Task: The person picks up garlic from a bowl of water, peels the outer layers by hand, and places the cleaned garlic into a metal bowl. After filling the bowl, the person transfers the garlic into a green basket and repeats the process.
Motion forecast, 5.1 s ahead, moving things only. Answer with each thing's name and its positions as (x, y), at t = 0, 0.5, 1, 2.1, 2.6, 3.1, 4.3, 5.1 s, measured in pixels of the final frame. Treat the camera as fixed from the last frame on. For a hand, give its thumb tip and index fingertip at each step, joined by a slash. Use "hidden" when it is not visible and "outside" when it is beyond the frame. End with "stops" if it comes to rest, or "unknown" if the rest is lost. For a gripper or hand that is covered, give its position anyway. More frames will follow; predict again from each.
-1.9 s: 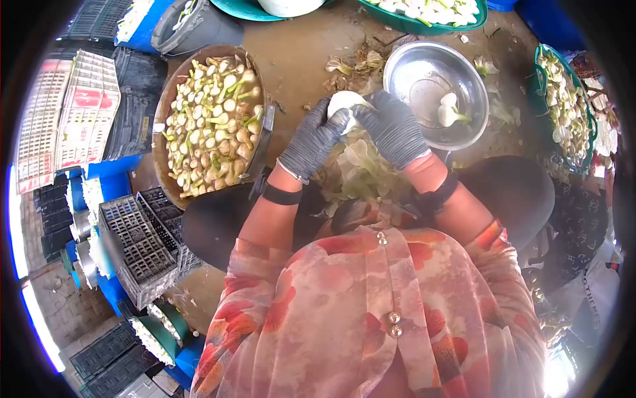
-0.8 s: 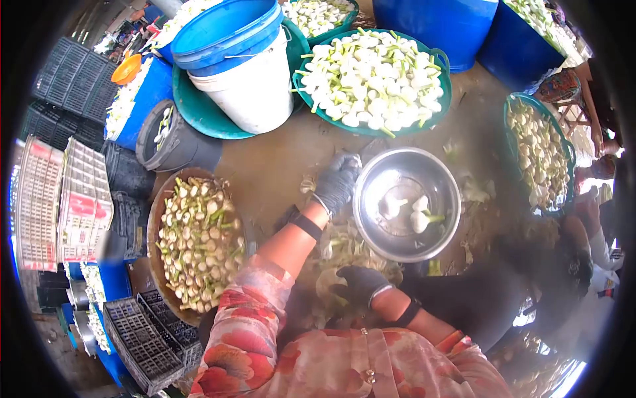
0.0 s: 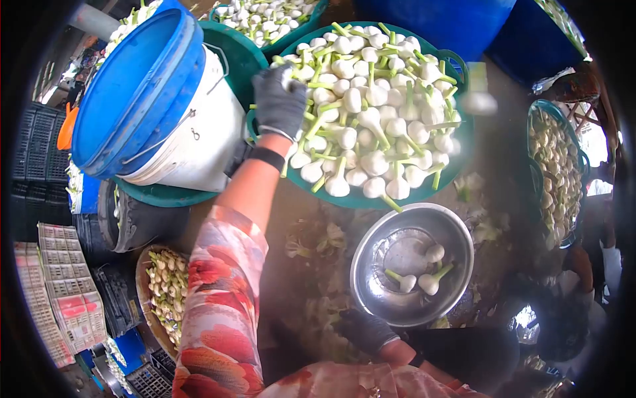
peeled garlic bulb: (289, 76) (286, 73) (362, 182) (426, 284) stops
large peeled garlic bulb: hidden hidden hidden hidden hidden (362, 80) (346, 75) hidden
left hand: (298, 82)/(291, 65) (296, 80)/(281, 65) (379, 189)/(364, 155) (408, 116)/(397, 92) (359, 71)/(346, 55) (365, 81)/(359, 68) (329, 51)/(338, 51) (363, 76)/(356, 59)
right hand: (336, 332)/(339, 318) (341, 320)/(348, 309) (346, 317)/(351, 306) (334, 330)/(337, 317) (338, 323)/(342, 311) (348, 315)/(349, 302) stops

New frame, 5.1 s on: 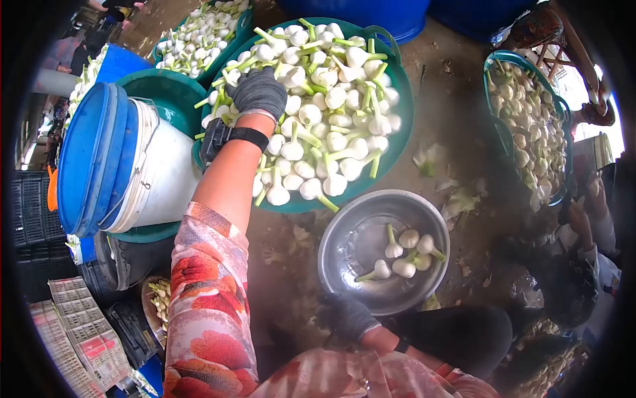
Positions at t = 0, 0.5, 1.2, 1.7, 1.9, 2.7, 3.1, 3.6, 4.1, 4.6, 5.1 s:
off-white garlic bulb with stem: hidden hidden (226, 168) (313, 324) (340, 312) hidden hidden hidden hidden hidden hidden
small tan garlic bulb: hidden hidden hidden hidden hidden hidden hidden hidden hidden (209, 325) (261, 380)
left hand: (280, 83)/(271, 68) (329, 89)/(328, 69) (237, 158)/(229, 153) (270, 298)/(283, 307) (249, 299)/(264, 300) (221, 282)/(228, 268) (228, 264)/(226, 250) (176, 321)/(176, 304) (173, 334)/(173, 327) (212, 328)/(204, 321) (270, 385)/(252, 374)
right hand: (318, 315)/(320, 301) (320, 316)/(325, 305) (302, 326)/(307, 309) (323, 317)/(326, 308) (333, 315)/(343, 299) (330, 379)/(330, 364) (342, 375)/(342, 366) (338, 373)/(337, 367) (316, 364)/(310, 360) (301, 355)/(302, 342) (276, 388)/(274, 382)

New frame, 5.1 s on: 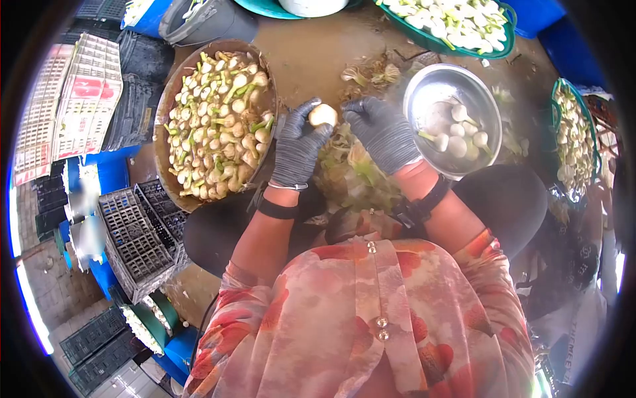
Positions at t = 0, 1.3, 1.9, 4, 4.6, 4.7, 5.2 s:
small tan garlic bulb: (322, 116) (350, 129) (381, 141) hidden hidden hidden hidden
large garlic bulb with long stem: hidden hidden hidden hidden (258, 87) (260, 83) (337, 119)
left hand: (328, 127)/(317, 103) (358, 139)/(358, 114) (391, 155)/(391, 124) (272, 43)/(272, 39) (255, 84)/(255, 79) (256, 83)/(256, 74) (340, 135)/(338, 106)
right hand: (349, 117)/(351, 111) (367, 132)/(371, 130) (398, 145)/(403, 144) (354, 157)/(360, 150) (348, 155)/(350, 147) (345, 142)/(345, 135) (362, 120)/(366, 117)

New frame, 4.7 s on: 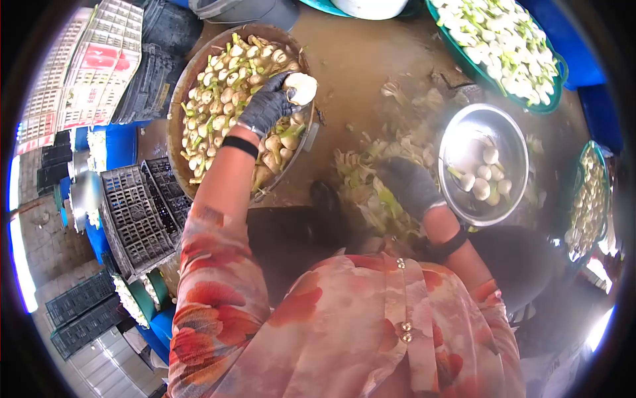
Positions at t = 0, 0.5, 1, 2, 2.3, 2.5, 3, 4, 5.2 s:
large garlic bulb with long stem: (299, 89) (373, 143) (383, 144) (380, 157) (384, 158) (386, 162) (387, 164) (381, 159) (482, 161)
left hand: (296, 88)/(296, 75) (386, 181)/(392, 150) (390, 178)/(405, 154) (402, 195)/(404, 160) (407, 207)/(409, 156) (404, 204)/(409, 163) (401, 214)/(415, 159) (395, 172)/(395, 151) (296, 126)/(297, 123)
right hand: (382, 176)/(382, 167) (413, 172)/(416, 168) (422, 177)/(425, 173) (414, 183)/(416, 176) (419, 180)/(418, 172) (420, 190)/(424, 184) (402, 189)/(410, 171) (409, 190)/(406, 183) (387, 206)/(388, 199)

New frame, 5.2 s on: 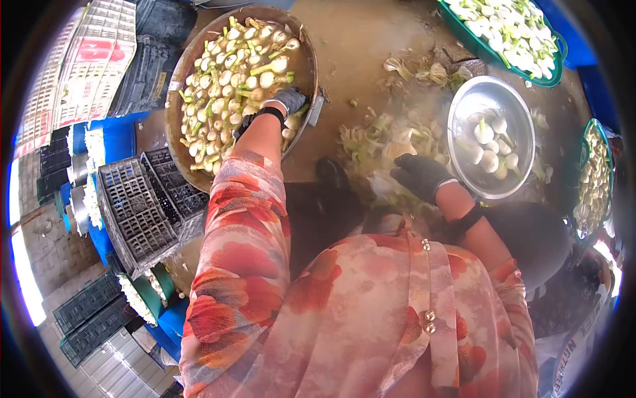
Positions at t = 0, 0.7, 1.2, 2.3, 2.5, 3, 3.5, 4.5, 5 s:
garlic bulb with bright green stem: hidden (403, 135) (403, 128) (411, 138) (410, 138) (414, 149) (418, 149) (421, 163) (400, 137)
left hand: (299, 103)/(300, 100) (388, 148)/(382, 104) (396, 135)/(398, 116) (405, 142)/(417, 121) (395, 132)/(413, 116) (416, 148)/(425, 133) (416, 150)/(426, 127) (427, 177)/(439, 156) (401, 137)/(406, 125)
right hand: (400, 175)/(400, 169) (395, 144)/(401, 123) (426, 144)/(432, 128) (445, 127)/(446, 123) (448, 136)/(449, 123) (430, 154)/(437, 153) (432, 159)/(437, 159) (426, 155)/(424, 144) (428, 155)/(424, 137)

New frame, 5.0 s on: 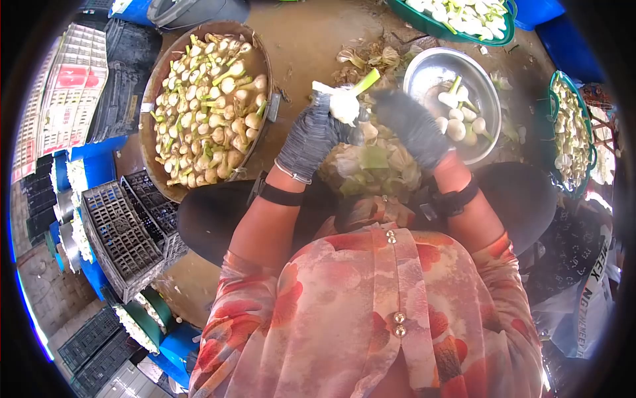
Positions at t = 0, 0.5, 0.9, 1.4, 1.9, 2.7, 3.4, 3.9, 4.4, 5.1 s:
garlic bulb with bright green stem: (345, 105) (366, 105) (367, 95) (361, 95) (350, 100) (346, 94) hidden hidden hidden hidden
large round garlic bulb: hidden hidden hidden hidden hidden hidden hidden hidden (291, 72) (358, 106)
left hand: (345, 105)/(350, 94) (353, 111)/(349, 103) (352, 105)/(350, 92) (290, 86)/(285, 75) (343, 105)/(340, 82) (335, 98)/(349, 80) (388, 4)/outside (255, 91)/(253, 87) (289, 76)/(288, 61) (360, 121)/(349, 87)
right hand: (375, 116)/(370, 103) (380, 102)/(379, 98) (394, 102)/(389, 92) (381, 113)/(379, 99) (376, 105)/(377, 87) (408, 83)/(403, 80) (354, 140)/(356, 128) (358, 138)/(362, 136) (354, 101)/(354, 95) (389, 91)/(391, 90)

